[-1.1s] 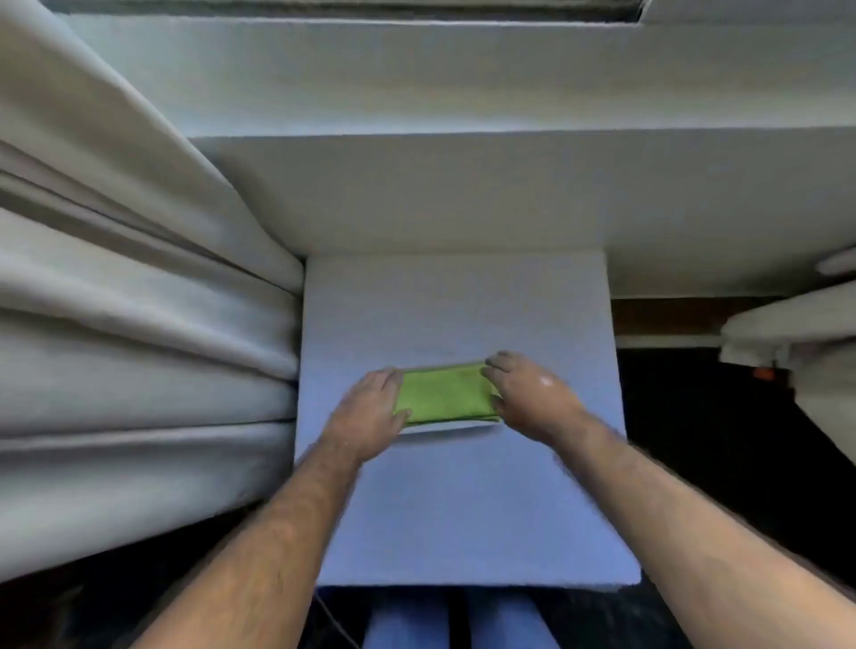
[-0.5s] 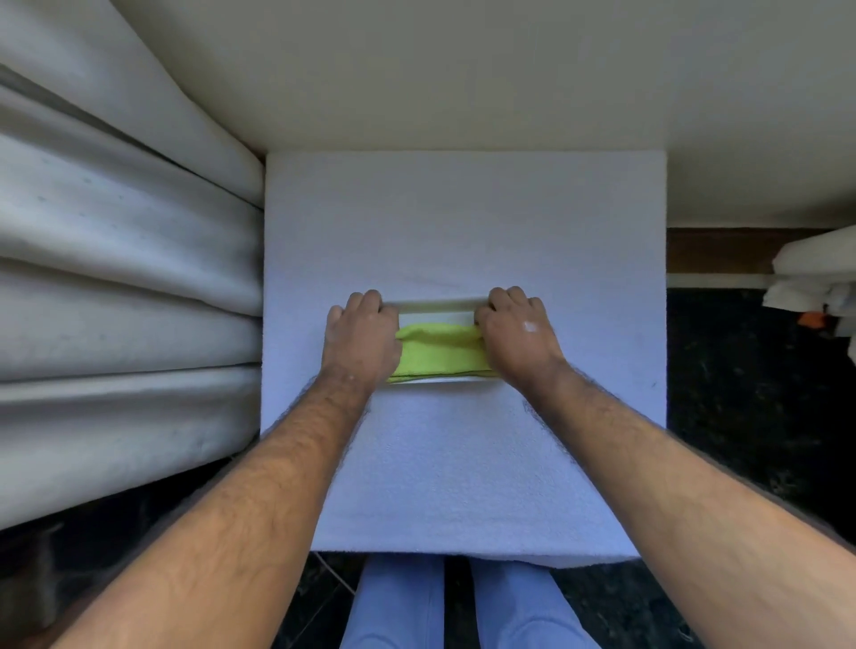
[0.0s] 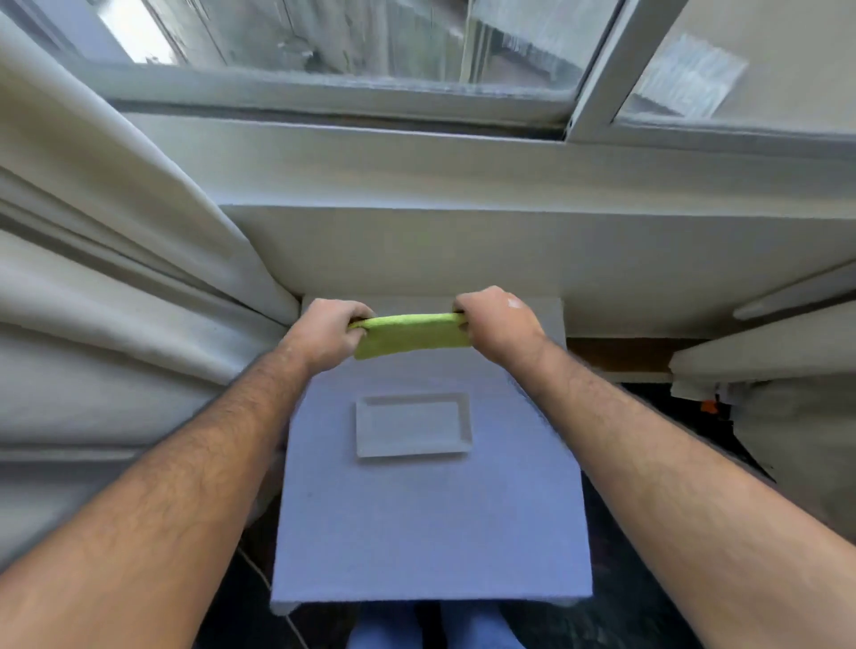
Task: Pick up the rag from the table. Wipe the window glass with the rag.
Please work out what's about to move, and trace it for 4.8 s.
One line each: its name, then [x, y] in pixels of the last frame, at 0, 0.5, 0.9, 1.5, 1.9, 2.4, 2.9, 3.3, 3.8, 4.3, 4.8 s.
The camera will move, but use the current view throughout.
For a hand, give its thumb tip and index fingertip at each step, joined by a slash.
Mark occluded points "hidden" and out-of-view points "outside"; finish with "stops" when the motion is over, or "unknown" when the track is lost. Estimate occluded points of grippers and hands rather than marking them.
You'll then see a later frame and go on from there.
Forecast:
folded green rag: [412, 333] outside hidden hidden hidden hidden hidden hidden hidden hidden hidden
left hand: [356, 330]/[369, 322] outside unknown
right hand: [481, 322]/[464, 319] outside unknown

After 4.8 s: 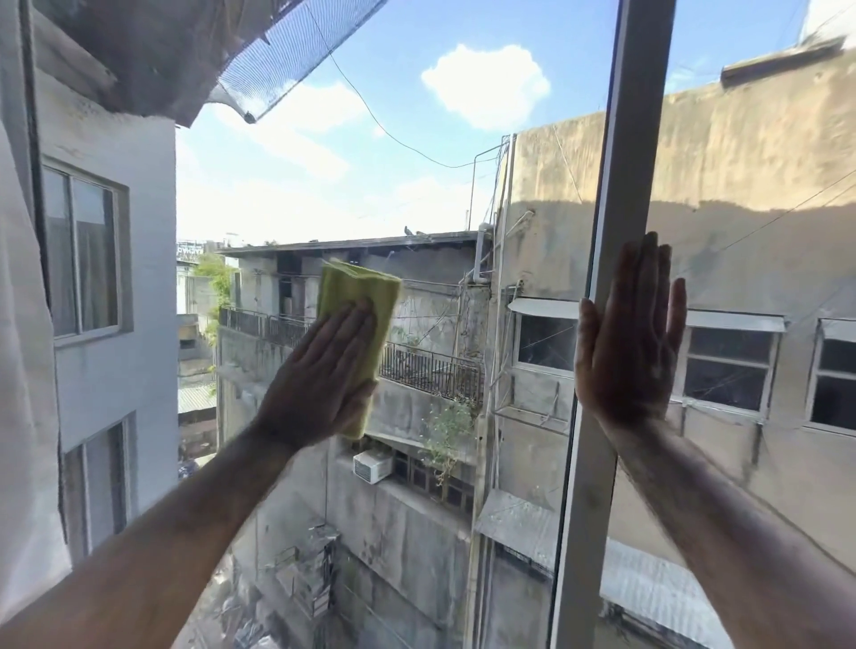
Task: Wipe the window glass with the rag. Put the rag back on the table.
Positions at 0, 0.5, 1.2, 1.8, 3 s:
folded green rag: [352, 348] [409, 374] [462, 310] [465, 313] outside
left hand: [375, 372]/[364, 315] [424, 404]/[422, 346] [488, 322]/[482, 272] [449, 236]/[465, 221] outside
right hand: [599, 296]/[649, 247] [600, 295]/[647, 246] [601, 294]/[648, 245] [599, 295]/[649, 244] outside

